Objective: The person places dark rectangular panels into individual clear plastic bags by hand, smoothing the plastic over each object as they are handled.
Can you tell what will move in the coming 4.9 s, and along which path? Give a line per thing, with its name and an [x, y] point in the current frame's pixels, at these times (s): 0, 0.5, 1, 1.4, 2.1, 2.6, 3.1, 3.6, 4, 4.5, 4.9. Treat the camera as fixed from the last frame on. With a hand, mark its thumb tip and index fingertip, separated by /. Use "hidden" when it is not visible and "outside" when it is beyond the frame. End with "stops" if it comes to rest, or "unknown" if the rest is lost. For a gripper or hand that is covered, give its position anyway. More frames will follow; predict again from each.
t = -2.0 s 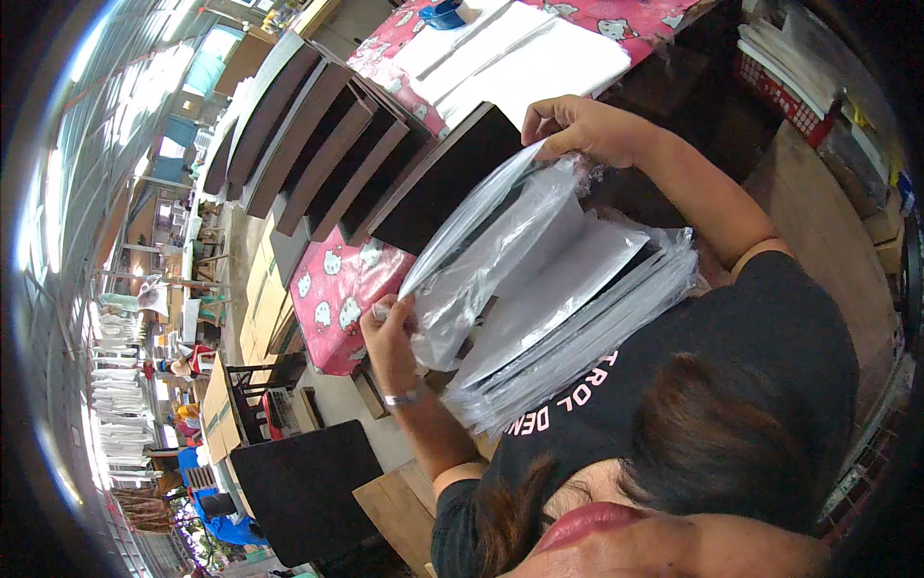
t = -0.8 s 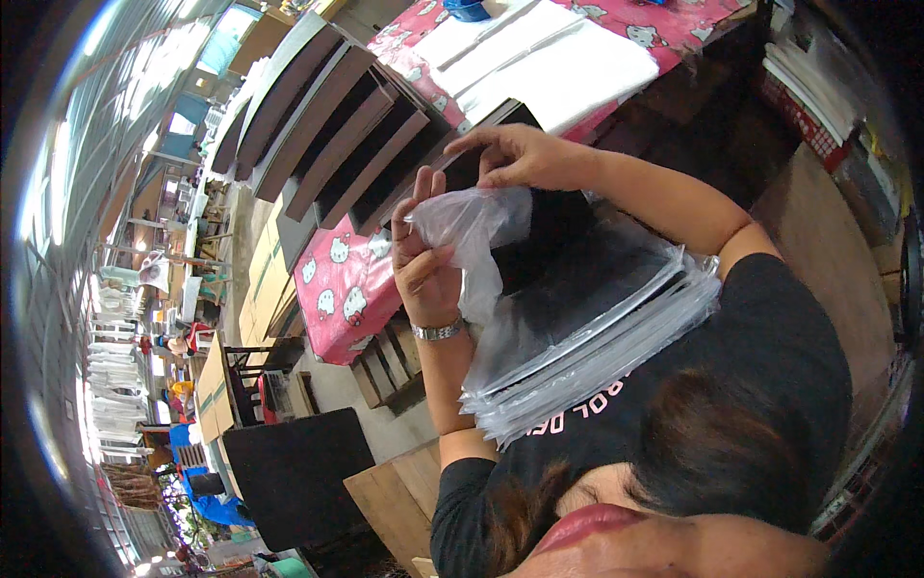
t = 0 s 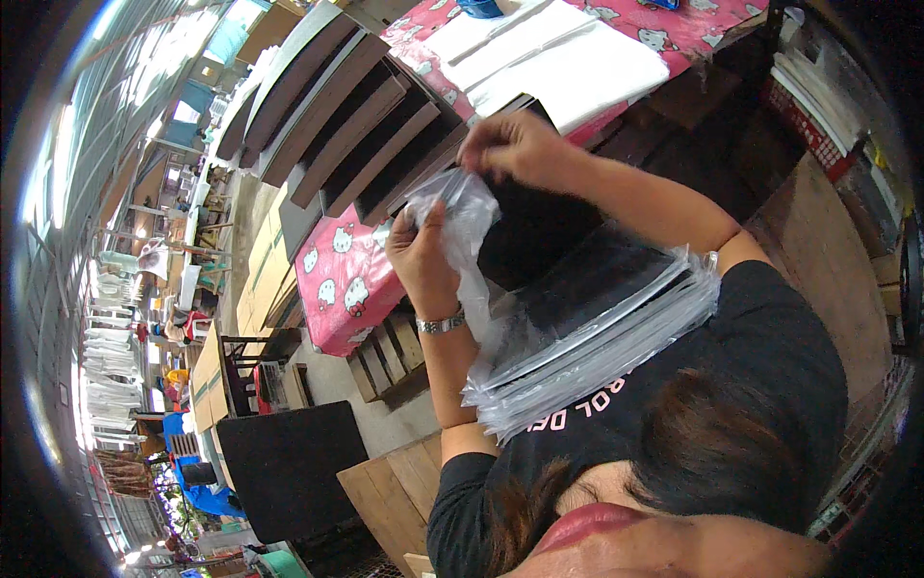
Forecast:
dark panel with grey back: [534, 228] [534, 228] [534, 228] [534, 228] [534, 228] [492, 225] [525, 253] [546, 270] [573, 297] stops
clear plastic bag: [462, 224] [455, 212] [450, 287] [486, 294] [493, 261] [482, 213] [521, 243] [546, 267] [573, 297] stops
clear plastic bag: hidden hidden hidden hidden hidden hidden hidden hidden [481, 264] [488, 240] [485, 271]
left hand: [435, 207]/[432, 203] [446, 195]/[429, 208] [387, 251]/[416, 240] [479, 334]/[485, 308] [424, 304]/[440, 273] [434, 247]/[390, 221] [452, 275]/[456, 271] [476, 299]/[475, 284] [483, 243]/[477, 211] [463, 206]/[434, 175] [417, 240]/[424, 236]
right hand: [471, 162]/[463, 158] [464, 166]/[473, 169] [538, 269]/[536, 269] [567, 205]/[566, 210] [607, 197]/[566, 167] [584, 138]/[546, 109] [604, 175]/[585, 163] [595, 223]/[587, 231] [499, 232]/[464, 206] [467, 172]/[466, 172] [532, 239]/[529, 244]

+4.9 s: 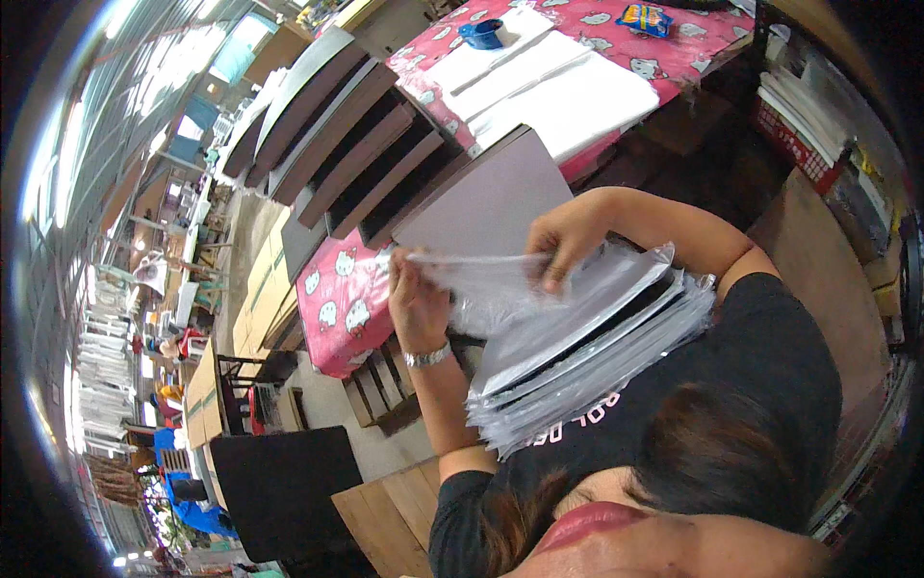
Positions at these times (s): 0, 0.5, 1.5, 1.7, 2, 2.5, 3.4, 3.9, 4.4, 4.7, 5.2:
dark panel with grey back: [488, 214] [488, 214] [488, 214] [515, 233] [540, 257] [571, 309] stops
clear plastic bag: [488, 286] [557, 221] [477, 209] [510, 208] [536, 243] [571, 312] stops
clear plastic bag: hidden hidden hidden hidden hidden hidden [557, 134] [509, 234] [504, 232] [507, 247] [493, 242]
left hand: [420, 261]/[427, 258] [463, 349]/[476, 329] [394, 263]/[384, 246] [422, 284]/[395, 253] [429, 298]/[438, 291] [495, 347]/[502, 347] [479, 237]/[451, 208] [431, 219]/[436, 207] [462, 205]/[454, 192] [455, 209]/[449, 204] [463, 220]/[444, 210]
right hand: [531, 261]/[527, 265] [546, 150]/[545, 173] [542, 154]/[517, 123] [567, 172]/[544, 149] [580, 179]/[563, 177] [591, 217]/[588, 210] [471, 209]/[481, 191] [480, 190]/[492, 190] [467, 191]/[474, 190] [469, 191]/[478, 189] [456, 167]/[458, 173]

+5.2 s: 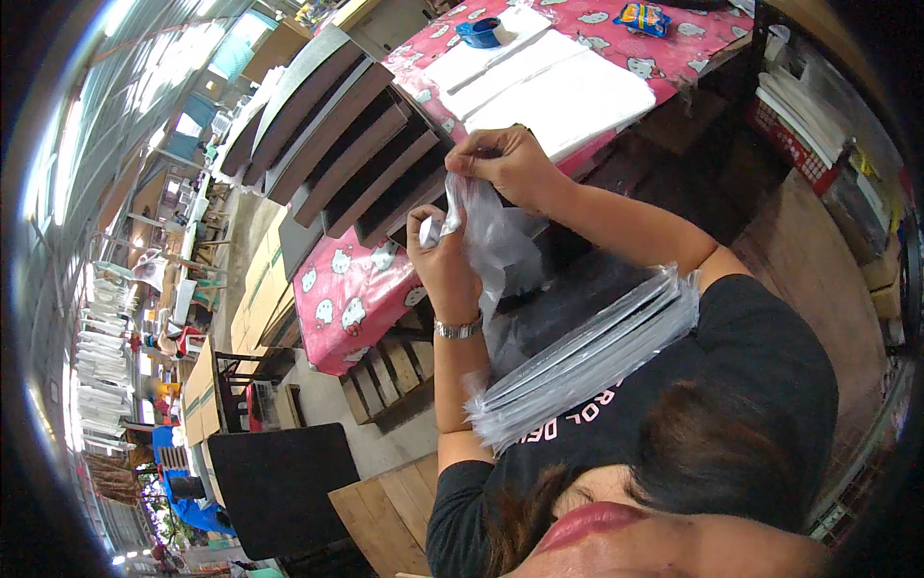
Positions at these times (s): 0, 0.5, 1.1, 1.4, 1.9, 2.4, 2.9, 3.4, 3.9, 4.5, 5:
dark panel with grey back: [534, 234] [534, 234] [534, 234] [534, 234] [534, 234] [534, 234] [534, 234] [534, 234] [534, 234] [518, 266] [564, 312]
clear plastic bag: [491, 238] [493, 247] [491, 250] [489, 245] [492, 257] [482, 282] [541, 241] [499, 265] [490, 209] [514, 260] [564, 312]
left hand: [461, 216]/[443, 206] [465, 220]/[440, 206] [446, 221]/[415, 198] [466, 217]/[437, 198] [454, 228]/[422, 202] [416, 261]/[426, 252] [492, 345]/[496, 320] [402, 320]/[408, 293] [394, 257]/[385, 247] [475, 336]/[478, 332] [442, 294]/[441, 268]
right hand: [455, 164]/[457, 170] [463, 172]/[470, 178] [480, 198]/[466, 187] [464, 174]/[474, 175] [474, 204]/[475, 203] [532, 287]/[529, 290] [543, 162]/[533, 169] [571, 220]/[554, 219] [547, 152]/[524, 128] [602, 236]/[597, 234] [580, 293]/[567, 282]

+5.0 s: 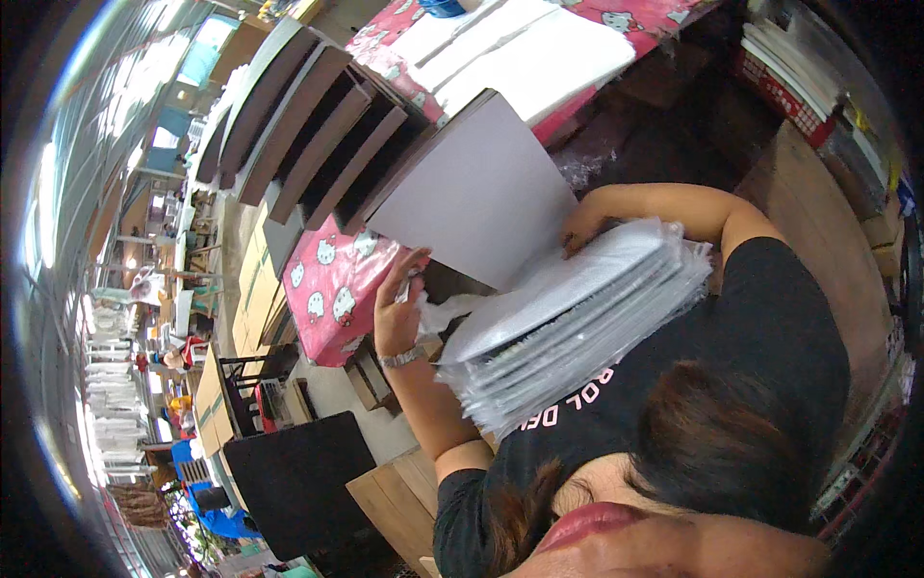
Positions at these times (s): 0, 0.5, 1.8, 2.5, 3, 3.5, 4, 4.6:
dark panel with grey back: [476, 195] [476, 195] [476, 195] [476, 195] [508, 224] [545, 278] [540, 289] [540, 289]
clear plastic bag: [437, 308] [455, 248] [488, 226] [457, 198] [483, 226] [545, 271] [541, 290] [541, 290]
clear plastic bag: hidden hidden hidden hidden hidden hidden [530, 68] [515, 132]
left hand: [425, 280]/[421, 254] [435, 244]/[393, 195] [422, 324]/[430, 290] [384, 282]/[382, 259] [403, 297]/[394, 282] [493, 336]/[491, 332] [458, 288]/[471, 266] [471, 281]/[426, 233]
right hand: [570, 261]/[556, 250] [449, 206]/[424, 171] [507, 159]/[514, 175] [525, 123]/[492, 101] [546, 158]/[528, 154] [594, 205]/[585, 203] [521, 107]/[519, 99] [466, 276]/[436, 244]

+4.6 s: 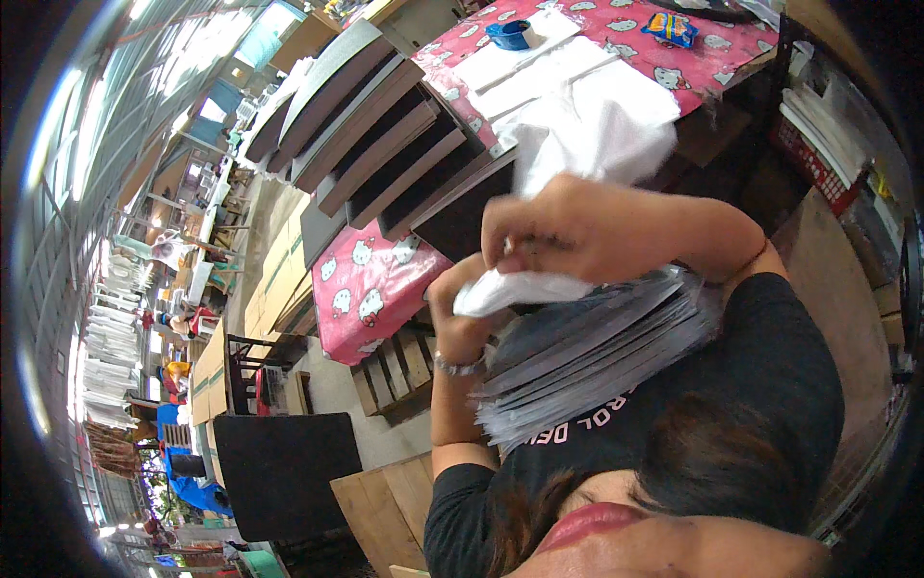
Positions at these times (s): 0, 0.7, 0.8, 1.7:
clear plastic bag: [577, 166] [543, 250] [536, 231] [519, 264]
left hand: [514, 292]/[480, 241] [488, 210]/[511, 205] [479, 215]/[503, 208] [487, 247]/[486, 241]
right hand: [515, 283]/[494, 249] [472, 259]/[477, 251] [473, 282]/[480, 271] [513, 214]/[518, 214]

